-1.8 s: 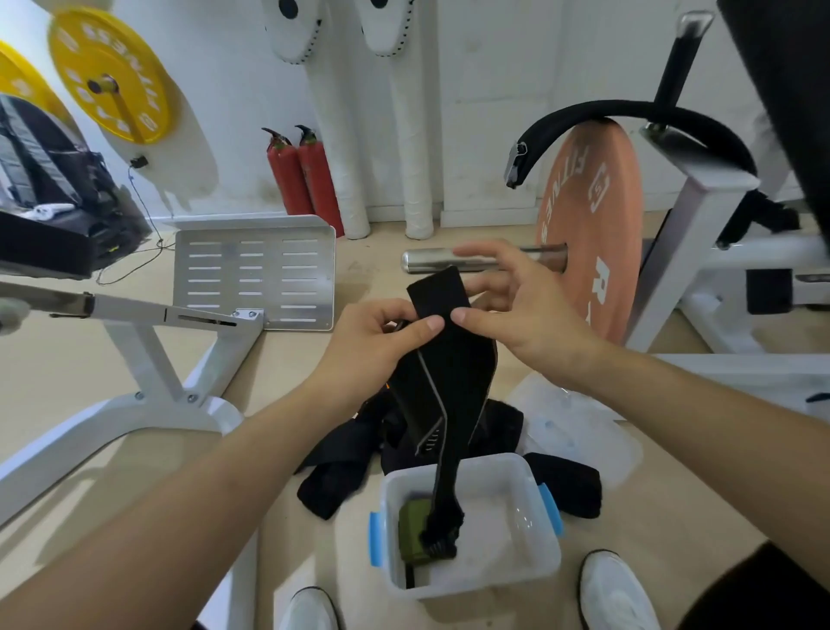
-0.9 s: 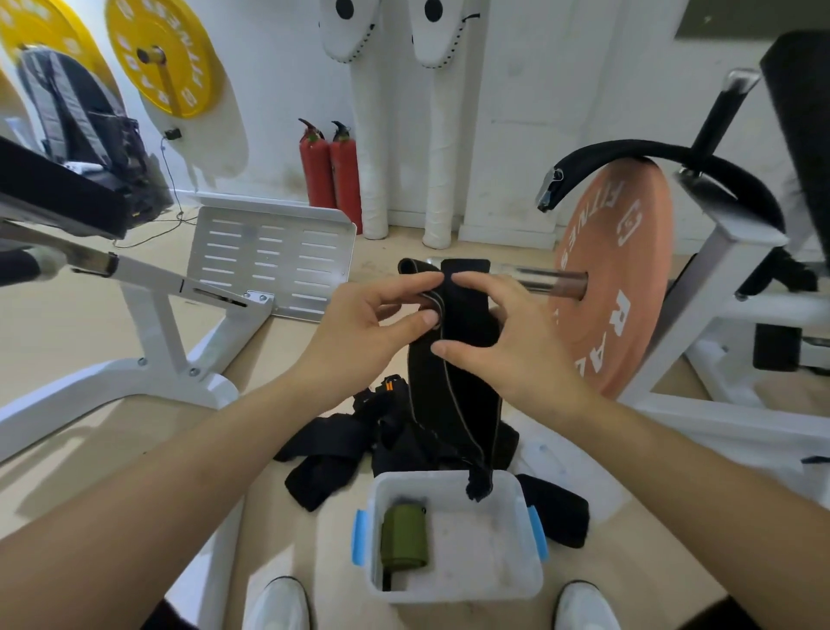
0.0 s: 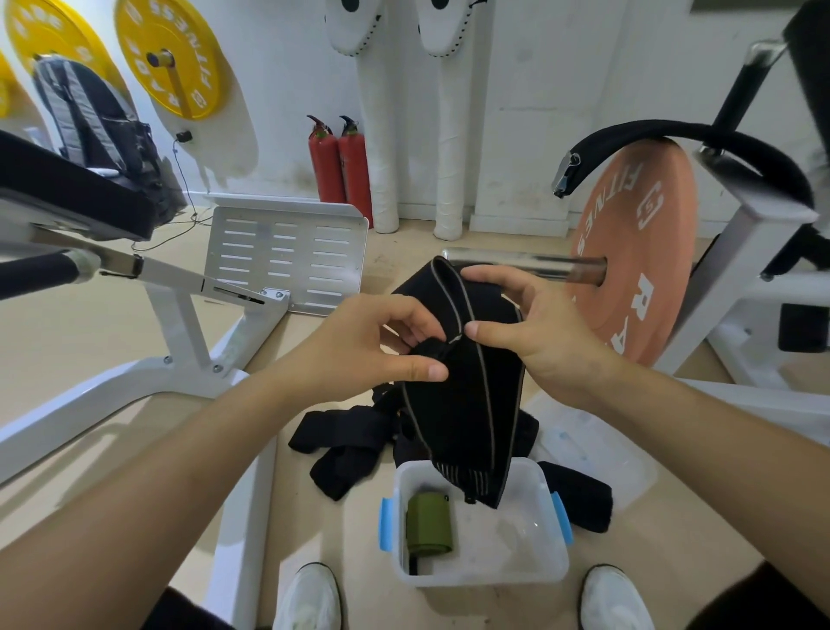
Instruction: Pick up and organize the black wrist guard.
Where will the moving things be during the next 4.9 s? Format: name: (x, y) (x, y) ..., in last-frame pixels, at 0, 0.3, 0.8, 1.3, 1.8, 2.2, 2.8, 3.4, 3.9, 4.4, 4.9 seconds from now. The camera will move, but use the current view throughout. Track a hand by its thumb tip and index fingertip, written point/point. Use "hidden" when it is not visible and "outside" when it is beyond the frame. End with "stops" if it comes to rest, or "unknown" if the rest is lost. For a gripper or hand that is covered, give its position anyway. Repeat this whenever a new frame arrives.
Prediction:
black wrist guard with grey stripes: (464, 383) (460, 385) (466, 392) (424, 404) (426, 393) (452, 396) (443, 421) (442, 413) (449, 372) (459, 413) (459, 395)
left hand: (447, 373)/(448, 340) (429, 356)/(427, 353) (377, 302)/(373, 305) (406, 305)/(409, 295) (381, 307)/(394, 289) (426, 312)/(437, 304) (436, 333)/(443, 325) (442, 298)/(441, 294) (460, 324)/(463, 316) (459, 322)/(467, 322) (453, 309)/(462, 309)
right hand: (469, 333)/(466, 277) (470, 339)/(467, 284) (495, 326)/(492, 283) (419, 347)/(424, 300) (479, 298)/(470, 275) (469, 305)/(452, 302) (453, 333)/(451, 307) (454, 314)/(440, 315) (485, 280)/(462, 276) (485, 298)/(481, 279) (482, 316)/(459, 302)

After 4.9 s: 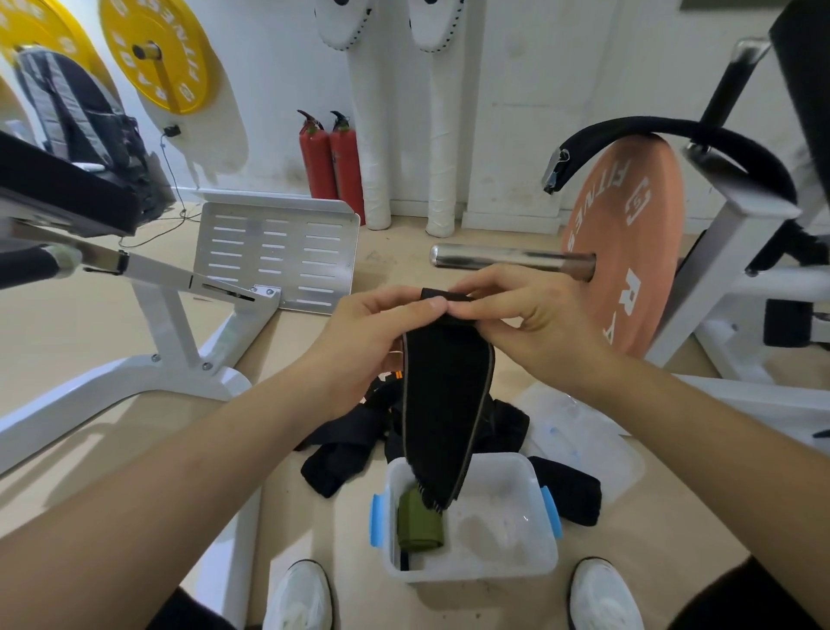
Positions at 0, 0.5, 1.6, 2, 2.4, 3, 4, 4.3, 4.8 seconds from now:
black wrist guard with grey stripes: (446, 390) (429, 403) (450, 393) (443, 399) (449, 388) (441, 375) (443, 362) (455, 380) (449, 376)
left hand: (440, 303)/(449, 304) (431, 310)/(446, 287) (446, 337)/(445, 298) (440, 307)/(460, 314) (439, 344)/(442, 312) (436, 325)/(443, 312) (444, 321)/(451, 317) (441, 301)/(463, 313) (440, 308)/(453, 317)
right hand: (469, 310)/(445, 296) (466, 312)/(457, 279) (465, 326)/(455, 311) (471, 331)/(460, 304) (462, 355)/(447, 313) (473, 323)/(471, 298) (475, 323)/(470, 298) (474, 320)/(469, 274) (472, 343)/(452, 303)

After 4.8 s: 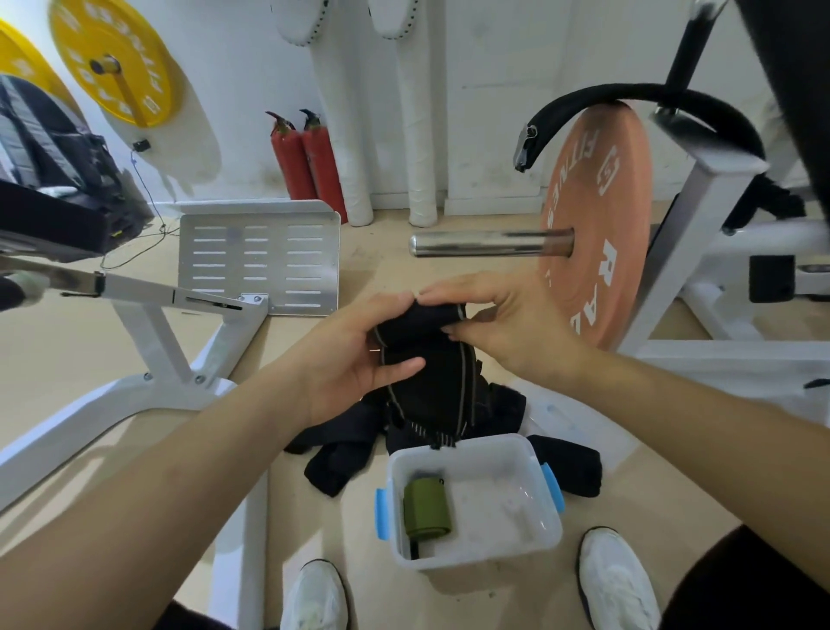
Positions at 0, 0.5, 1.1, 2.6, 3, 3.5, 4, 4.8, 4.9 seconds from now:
black wrist guard with grey stripes: (428, 364) (419, 353) (438, 370) (430, 330) (425, 331) (425, 344) (442, 439) (458, 499) (459, 500)
left hand: (412, 296)/(426, 304) (420, 334)/(414, 280) (410, 298)/(425, 310) (421, 326)/(420, 291) (413, 306)/(429, 326) (417, 379)/(412, 310) (418, 459)/(414, 414) (401, 536)/(388, 490) (400, 537)/(387, 494)
right hand: (449, 329)/(422, 290) (444, 313)/(427, 306) (453, 328)/(438, 289) (451, 323)/(439, 297) (453, 343)/(439, 297) (439, 347)/(424, 304) (445, 438)/(442, 415) (461, 499)/(471, 496) (463, 502)/(473, 503)

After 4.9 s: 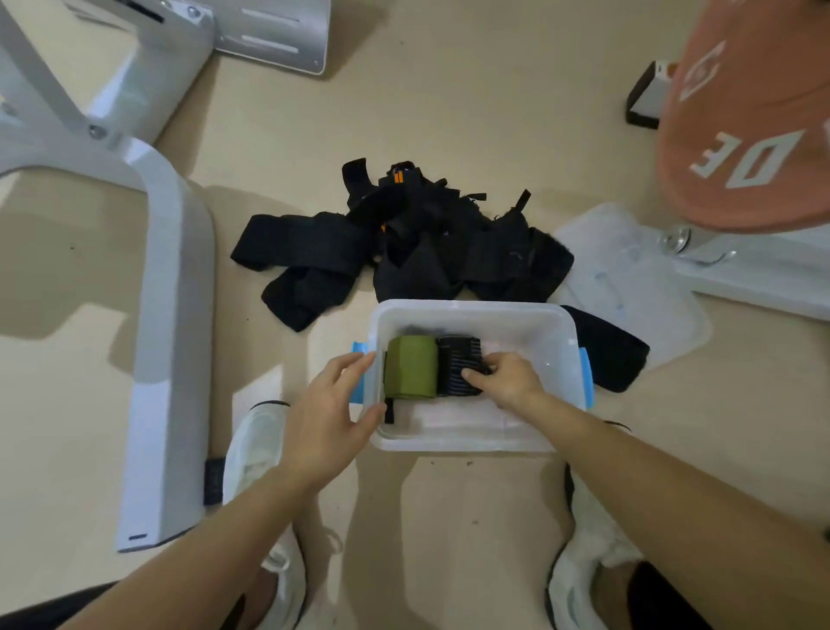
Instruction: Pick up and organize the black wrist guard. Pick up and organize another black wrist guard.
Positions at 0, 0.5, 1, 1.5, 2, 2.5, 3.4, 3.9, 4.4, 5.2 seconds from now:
black XUEYING wrist guard: (495, 253) (495, 253) (500, 216) outside (435, 193) (373, 233) (347, 234) (429, 157) hidden (438, 35)
black XUEYING wrist guard: hidden hidden hidden hidden hidden (474, 221) (478, 189) hidden hidden hidden
left hand: (381, 406)/(371, 353) (385, 354)/(386, 311) (389, 293)/(397, 264) outside outside (371, 111)/(384, 138) (339, 114)/(351, 135) outside unknown
right hand: (464, 371)/(474, 372) (529, 258)/(550, 251) (587, 130)/(579, 142) unknown

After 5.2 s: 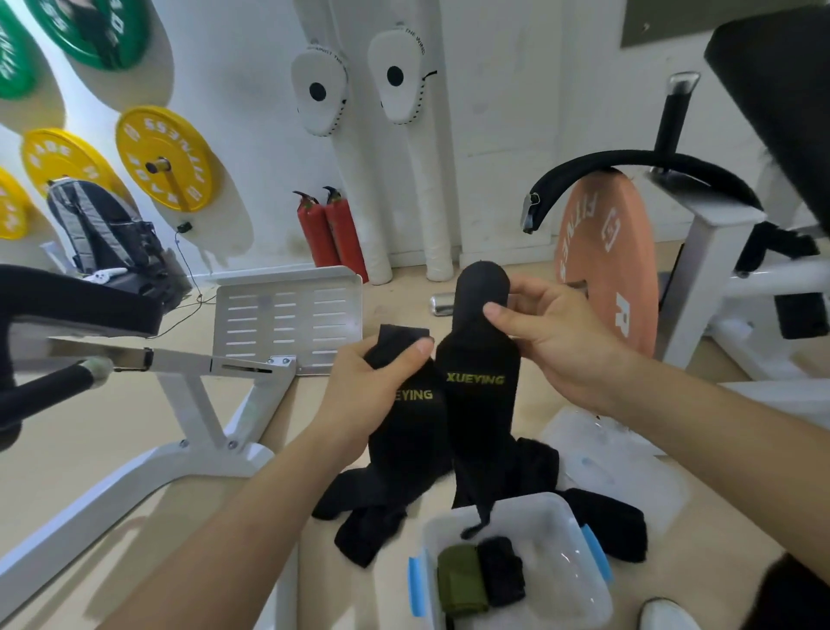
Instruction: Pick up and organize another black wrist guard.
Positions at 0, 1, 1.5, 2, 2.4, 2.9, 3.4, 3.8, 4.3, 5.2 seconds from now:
black XUEYING wrist guard: (405, 418) (390, 372) (395, 375) (416, 395) (436, 380) (446, 387) (443, 393) (450, 379) (445, 378) (437, 370)
black XUEYING wrist guard: (477, 387) (386, 487) (397, 512) (391, 498) (421, 486) (424, 489) (419, 497) (414, 493) (382, 495) (380, 480)
left hand: (426, 345)/(422, 351) (346, 304)/(375, 311) (348, 308)/(381, 313) (402, 338)/(421, 343) (418, 343)/(419, 327) (433, 351)/(431, 317) (420, 339)/(416, 326) (438, 356)/(433, 326) (434, 352)/(436, 327) (408, 342)/(441, 320)
right hand: (486, 311)/(475, 293) (419, 389)/(416, 389) (408, 406)/(402, 396) (428, 355)/(432, 326) (443, 355)/(438, 336) (451, 359)/(449, 344) (445, 374)/(428, 328) (444, 364)/(436, 325) (447, 360)/(439, 335) (438, 362)/(440, 305)

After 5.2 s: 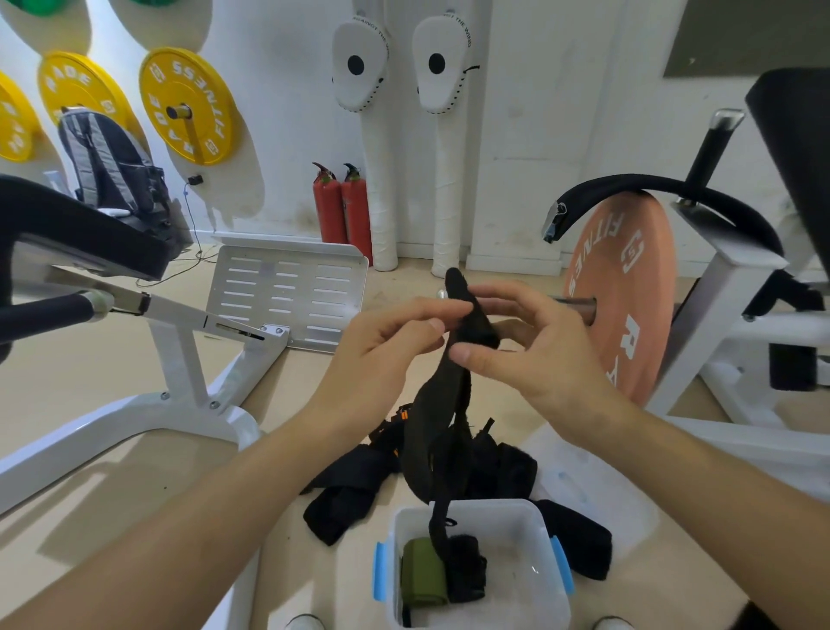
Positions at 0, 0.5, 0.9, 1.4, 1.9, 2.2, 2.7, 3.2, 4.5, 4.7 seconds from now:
black XUEYING wrist guard: (454, 357) (467, 368) (471, 377) (464, 376) (472, 361) (485, 376) (468, 367) (474, 362) (464, 365) (465, 359)
black XUEYING wrist guard: (437, 442) (473, 466) (465, 448) (460, 447) (467, 418) (480, 441) (474, 432) (483, 418) (464, 431) (450, 424)
left hand: (430, 324)/(466, 308) (451, 339)/(454, 312) (451, 330)/(463, 327) (446, 340)/(445, 322) (461, 340)/(467, 319) (468, 335)/(481, 335) (465, 352)/(464, 310) (471, 353)/(470, 303) (469, 371)/(469, 299) (472, 363)/(453, 306)
right hand: (456, 350)/(467, 293) (476, 344)/(478, 308) (484, 348)/(483, 325) (476, 365)/(477, 334) (485, 347)/(481, 308) (490, 343)/(490, 321) (491, 360)/(476, 307) (488, 336)/(481, 302) (476, 345)/(466, 312) (475, 353)/(474, 312)

